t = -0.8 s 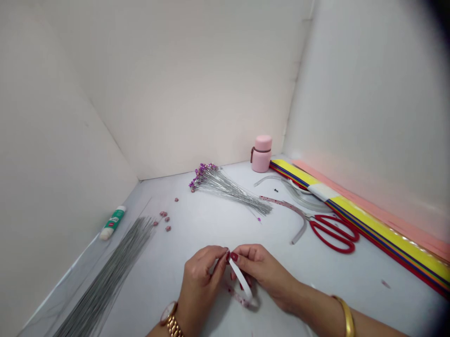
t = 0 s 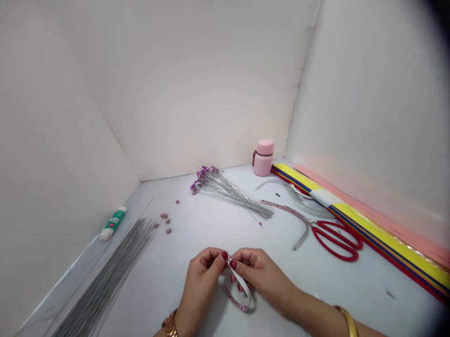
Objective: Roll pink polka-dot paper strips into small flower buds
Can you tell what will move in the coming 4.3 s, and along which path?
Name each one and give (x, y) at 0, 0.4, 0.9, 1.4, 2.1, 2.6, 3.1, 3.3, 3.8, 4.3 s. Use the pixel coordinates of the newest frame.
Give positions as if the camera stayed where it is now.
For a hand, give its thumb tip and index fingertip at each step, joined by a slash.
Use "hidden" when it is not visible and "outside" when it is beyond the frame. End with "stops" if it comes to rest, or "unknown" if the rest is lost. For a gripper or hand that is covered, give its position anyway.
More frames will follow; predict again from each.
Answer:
pink polka-dot paper strip: (243, 284) (243, 284) (244, 289) (237, 286) (239, 280) (238, 280) (240, 276) (240, 277) (239, 278) (234, 278)
left hand: (228, 253)/(230, 263) (227, 252)/(231, 265) (227, 254)/(229, 261) (225, 263)/(231, 264) (230, 258)/(234, 260) (228, 257)/(229, 257) (230, 260)/(233, 258) (230, 257)/(234, 258) (229, 256)/(233, 258) (228, 260)/(234, 254)
right hand: (231, 261)/(230, 272) (232, 258)/(232, 272) (231, 266)/(231, 274) (231, 259)/(229, 270) (233, 253)/(229, 266) (233, 257)/(231, 270) (234, 253)/(229, 263) (232, 254)/(228, 265) (230, 261)/(231, 272) (233, 251)/(227, 264)

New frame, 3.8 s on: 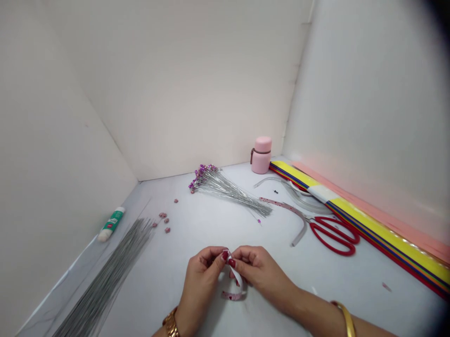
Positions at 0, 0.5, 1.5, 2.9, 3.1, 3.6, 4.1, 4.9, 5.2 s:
pink polka-dot paper strip: (238, 276) (233, 276) (237, 281) (235, 281) (235, 278) (231, 262) (238, 269) (234, 269) (234, 267)
left hand: (228, 254)/(231, 257) (226, 259)/(233, 252) (227, 261)/(233, 257) (227, 262)/(237, 255) (227, 257)/(232, 253) (225, 253)/(228, 255) (225, 262)/(234, 261) (226, 256)/(231, 259) (227, 264)/(237, 257)
right hand: (229, 259)/(230, 270) (232, 249)/(226, 262) (231, 253)/(228, 264) (232, 252)/(228, 263) (231, 254)/(227, 262) (229, 261)/(230, 270) (233, 249)/(228, 264) (229, 257)/(229, 268) (232, 251)/(230, 263)

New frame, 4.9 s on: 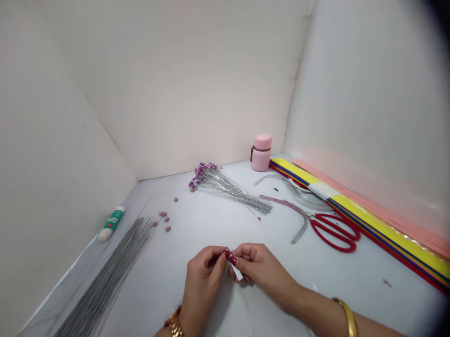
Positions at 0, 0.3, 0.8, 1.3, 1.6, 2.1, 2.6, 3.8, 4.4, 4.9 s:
pink polka-dot paper strip: (235, 267) (235, 265) (232, 264) (229, 258) (232, 260) (233, 260) (230, 257) stops

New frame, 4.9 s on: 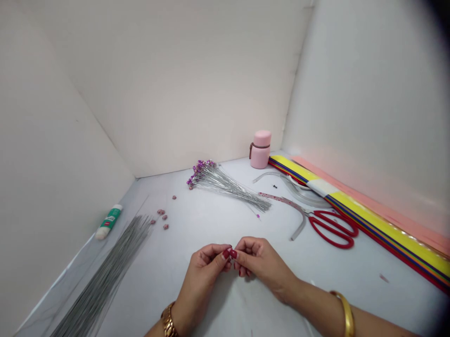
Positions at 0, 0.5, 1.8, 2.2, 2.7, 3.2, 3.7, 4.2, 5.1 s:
left hand: (230, 253)/(234, 253) (230, 251)/(234, 254) (227, 248)/(231, 252) (230, 252)/(233, 252) (232, 257)/(236, 249) (233, 253)/(243, 258) (226, 247)/(235, 264) (229, 252)/(231, 257) (229, 252)/(232, 260)
right hand: (230, 252)/(236, 261) (232, 247)/(235, 260) (231, 252)/(230, 260) (229, 253)/(234, 262) (232, 251)/(233, 262) (232, 253)/(235, 262) (230, 255)/(232, 270) (231, 257)/(235, 270) (233, 250)/(238, 269)

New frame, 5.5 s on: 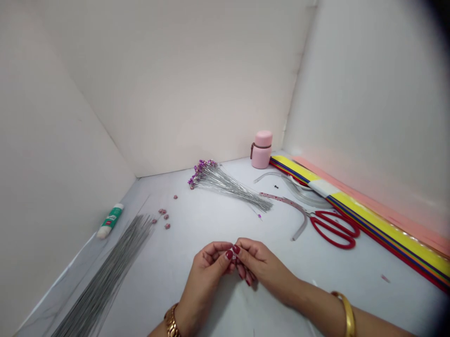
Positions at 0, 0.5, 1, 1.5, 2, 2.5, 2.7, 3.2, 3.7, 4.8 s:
left hand: (233, 250)/(237, 255) (230, 249)/(238, 253) (234, 255)/(237, 263) (232, 251)/(236, 252) (228, 251)/(233, 250) (228, 261)/(234, 258) (227, 262)/(233, 262) (225, 255)/(228, 244) (224, 256)/(227, 257) (230, 256)/(231, 252)
right hand: (234, 247)/(237, 265) (233, 245)/(236, 264) (232, 244)/(235, 264) (234, 249)/(237, 265) (236, 254)/(228, 260) (238, 258)/(230, 265) (239, 260)/(230, 268) (237, 250)/(229, 257) (236, 257)/(227, 263) (233, 249)/(224, 251)

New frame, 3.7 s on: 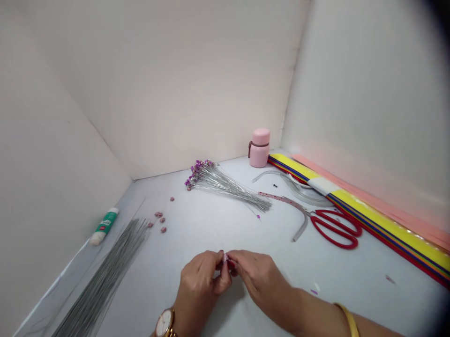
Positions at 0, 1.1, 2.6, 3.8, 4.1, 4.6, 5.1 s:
left hand: (221, 261)/(224, 262) (228, 261)/(229, 257) (228, 256)/(232, 252) (225, 261)/(231, 258) (227, 260)/(233, 257) (230, 260)/(234, 254) (229, 263)/(233, 262)
right hand: (234, 262)/(225, 269) (230, 254)/(221, 256) (232, 251)/(226, 252) (237, 254)/(224, 251) (235, 252)/(226, 252) (235, 254)/(229, 255) (236, 258)/(226, 259)

